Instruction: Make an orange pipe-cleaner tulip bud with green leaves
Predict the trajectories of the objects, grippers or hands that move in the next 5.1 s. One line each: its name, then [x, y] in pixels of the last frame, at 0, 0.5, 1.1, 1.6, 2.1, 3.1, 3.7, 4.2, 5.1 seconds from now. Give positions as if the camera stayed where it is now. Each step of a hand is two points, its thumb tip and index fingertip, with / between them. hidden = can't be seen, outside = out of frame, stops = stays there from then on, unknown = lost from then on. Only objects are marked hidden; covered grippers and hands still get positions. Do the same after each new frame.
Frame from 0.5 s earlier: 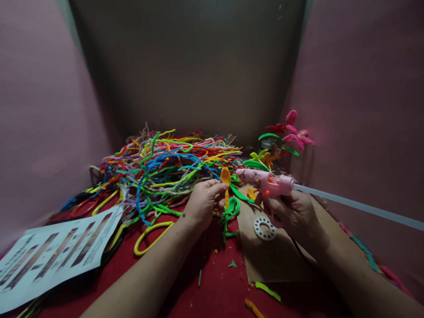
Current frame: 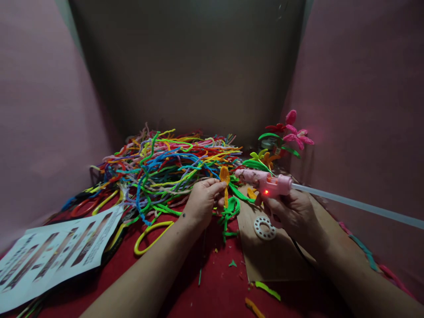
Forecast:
right hand: [264, 195]/[274, 211] [265, 195]/[268, 208] [264, 195]/[270, 211] [263, 197]/[265, 209] [263, 196]/[263, 203] [261, 198]/[254, 201] [262, 201]/[261, 209] unknown

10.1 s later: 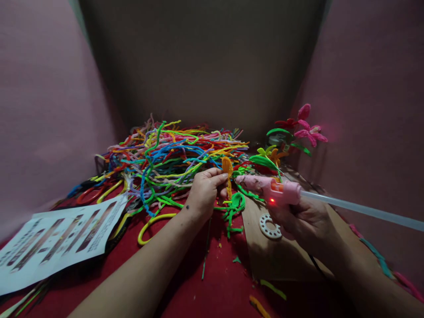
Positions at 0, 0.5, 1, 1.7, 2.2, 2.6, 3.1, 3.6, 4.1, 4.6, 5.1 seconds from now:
pink hot glue gun: hidden [284, 184] [310, 182] [310, 212] [334, 215] stops
orange pipe-cleaner petal: [227, 166] [227, 167] [226, 166] [225, 165] [225, 166] [226, 168] [228, 168] [244, 176] [243, 180] [246, 182] [246, 183]
orange pipe-cleaner petal: [258, 191] [258, 191] [258, 191] [258, 191] [258, 191] [258, 191] [258, 191] [259, 171] [256, 179] [255, 182] [254, 182]
left hand: [231, 176]/[227, 180] [230, 175]/[226, 181] [230, 175]/[225, 180] [230, 175]/[224, 179] [230, 175]/[224, 179] [230, 176]/[226, 181] [232, 176]/[228, 182] [247, 187]/[241, 193] [247, 191]/[248, 190] [250, 193]/[249, 194] [249, 194]/[249, 195]
right hand: [268, 202]/[252, 182] [275, 200]/[271, 205] [298, 193]/[293, 174] [304, 196]/[290, 190] [269, 185]/[263, 185] [272, 189]/[267, 188] [270, 185]/[267, 187] [258, 180]/[260, 179] [256, 186]/[253, 185] [257, 187]/[251, 190] [257, 189]/[251, 193]

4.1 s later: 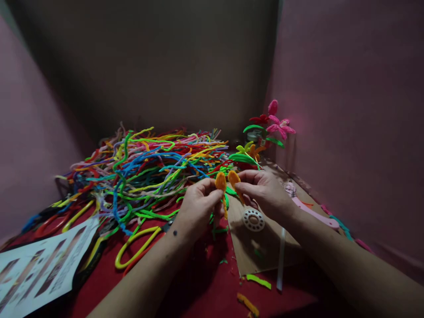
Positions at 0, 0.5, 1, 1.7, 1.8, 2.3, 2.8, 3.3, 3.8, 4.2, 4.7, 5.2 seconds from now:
orange pipe-cleaner petal: [234, 178] [233, 181] [233, 182] [232, 182] [232, 182] [231, 182] [230, 182] [228, 180] [231, 182] [228, 186] stops
left hand: [225, 193]/[226, 191] [228, 194]/[227, 195] [228, 195]/[227, 196] [229, 195]/[228, 196] [229, 195]/[229, 196] [228, 194]/[228, 195] [230, 193]/[230, 191] [228, 188]/[225, 187] [227, 189]/[223, 193] [223, 182]/[219, 181] [221, 189]/[226, 184] [221, 187]/[220, 182]
right hand: [233, 186]/[231, 185] [234, 187]/[229, 191] [235, 189]/[230, 193] [234, 190]/[232, 197] [234, 190]/[231, 197] [232, 190]/[231, 200] [232, 191]/[229, 200] [225, 191]/[221, 190] [224, 191]/[221, 195] [231, 201]/[229, 205] [235, 201]/[229, 209] [232, 197]/[235, 207]

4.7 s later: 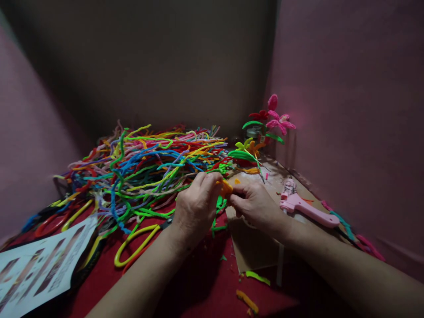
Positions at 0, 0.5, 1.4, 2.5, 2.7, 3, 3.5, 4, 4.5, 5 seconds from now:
orange pipe-cleaner petal: [223, 186] [222, 185] [223, 189] [223, 191] [223, 191] [223, 190] [225, 186] [228, 184] [232, 188] [230, 175]
orange pipe-cleaner petal: [227, 186] [226, 184] [226, 188] [227, 190] [227, 190] [227, 189] [227, 186] [231, 184] [235, 186] [233, 173]
left hand: [219, 187]/[224, 182] [219, 185]/[217, 179] [220, 186]/[222, 188] [218, 186]/[221, 193] [218, 186]/[221, 193] [217, 186]/[221, 192] [217, 188]/[222, 191] [214, 190]/[225, 193] [215, 200]/[232, 198] [213, 192]/[222, 170]
right hand: [233, 199]/[228, 207] [231, 195]/[233, 205] [229, 194]/[229, 205] [229, 196]/[234, 201] [229, 195]/[234, 201] [230, 196]/[234, 201] [233, 192]/[231, 197] [241, 187]/[233, 189] [243, 187]/[236, 186] [239, 181]/[236, 184]

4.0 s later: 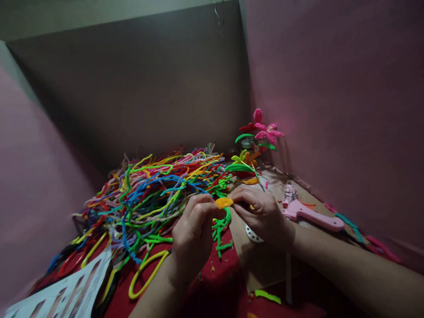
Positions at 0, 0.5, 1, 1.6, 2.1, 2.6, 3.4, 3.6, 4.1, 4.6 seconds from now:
orange pipe-cleaner petal: [223, 203] [227, 207] [224, 193] [222, 200] [222, 208] [221, 211] [215, 206] [215, 206] [215, 192] [213, 199]
orange pipe-cleaner petal: [225, 202] [229, 205] [227, 191] [224, 198] [224, 206] [224, 209] [217, 204] [217, 204] [218, 191] [215, 197]
left hand: [211, 211]/[220, 214] [212, 221]/[225, 217] [210, 212]/[214, 192] [213, 204]/[213, 195] [215, 205]/[217, 205] [214, 206]/[217, 211] [207, 203]/[209, 206] [208, 203]/[209, 206] [219, 201]/[217, 201] [225, 207]/[222, 206]
right hand: [236, 203]/[229, 207] [237, 204]/[230, 204] [234, 197]/[232, 201] [231, 209]/[234, 212] [231, 216]/[232, 218] [231, 218]/[232, 220] [228, 219]/[222, 209] [227, 217]/[229, 228] [233, 200]/[229, 202] [234, 204]/[226, 206]

